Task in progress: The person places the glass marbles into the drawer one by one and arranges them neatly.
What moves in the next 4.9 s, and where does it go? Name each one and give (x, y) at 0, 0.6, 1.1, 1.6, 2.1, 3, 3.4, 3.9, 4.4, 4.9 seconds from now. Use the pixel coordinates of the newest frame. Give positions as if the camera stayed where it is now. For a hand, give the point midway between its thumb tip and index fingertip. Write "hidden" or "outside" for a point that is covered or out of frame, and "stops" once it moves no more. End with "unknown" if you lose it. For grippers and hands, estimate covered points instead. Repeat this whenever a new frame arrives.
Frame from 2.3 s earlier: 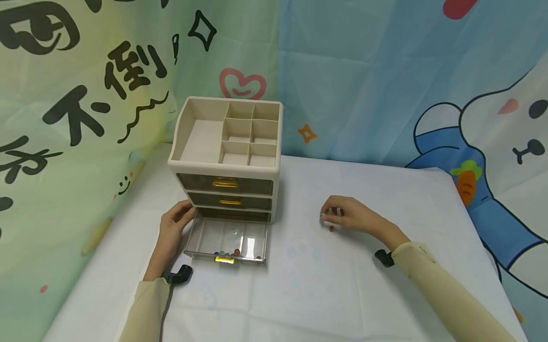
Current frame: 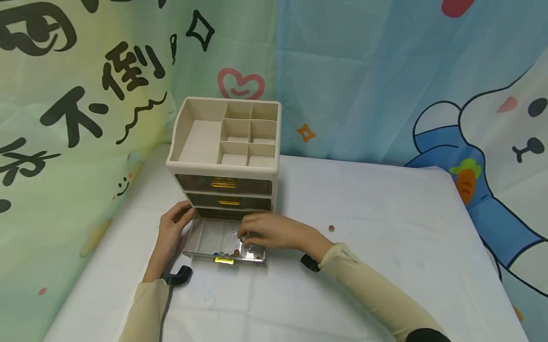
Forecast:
pale glass marble: (242, 238) (240, 243) (242, 244) (244, 252) hidden hidden hidden hidden hidden hidden
right hand: (250, 239) (250, 241) (253, 243) (255, 242) (255, 237) (302, 230) (319, 227) (333, 216) (348, 216) (339, 221)

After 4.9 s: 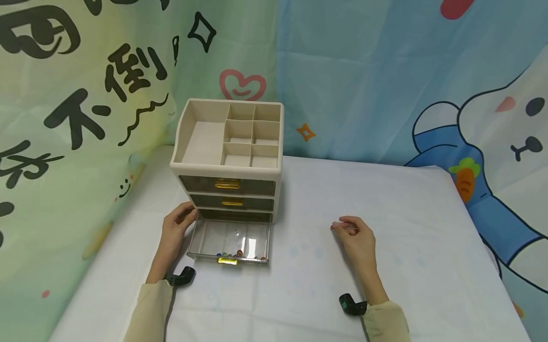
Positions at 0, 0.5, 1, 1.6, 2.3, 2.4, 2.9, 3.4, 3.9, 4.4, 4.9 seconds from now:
red-brown glass marble: (333, 227) (332, 228) (331, 229) (315, 229) (281, 222) (278, 221) (261, 221) (248, 229) (247, 233) (244, 238) (245, 241)
right hand: (341, 220) (337, 225) (336, 226) (319, 228) (285, 221) (281, 219) (265, 221) (255, 230) (252, 232) (251, 239) (255, 242)

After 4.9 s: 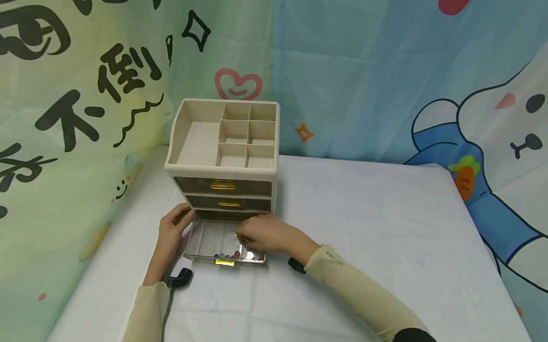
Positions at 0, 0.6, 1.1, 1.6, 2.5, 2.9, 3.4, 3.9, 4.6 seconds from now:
red-brown glass marble: (242, 242) (242, 243) (245, 257) (245, 257) (245, 257) (245, 257) (245, 257) (245, 257) hidden
right hand: (253, 243) (253, 243) (246, 236) (244, 235) (241, 266) (240, 276) (245, 266) (243, 263) (243, 255)

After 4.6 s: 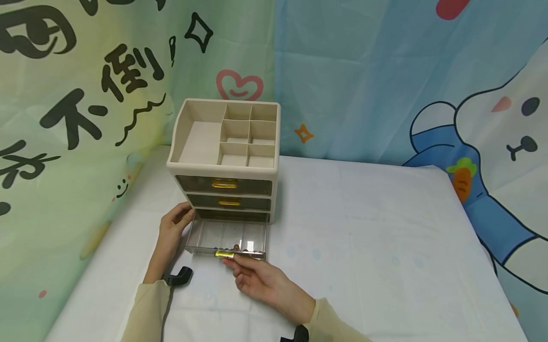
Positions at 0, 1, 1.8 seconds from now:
clear drawer with gold handle: (228, 236) (231, 221) (233, 214)
right hand: (243, 253) (245, 227) (248, 218)

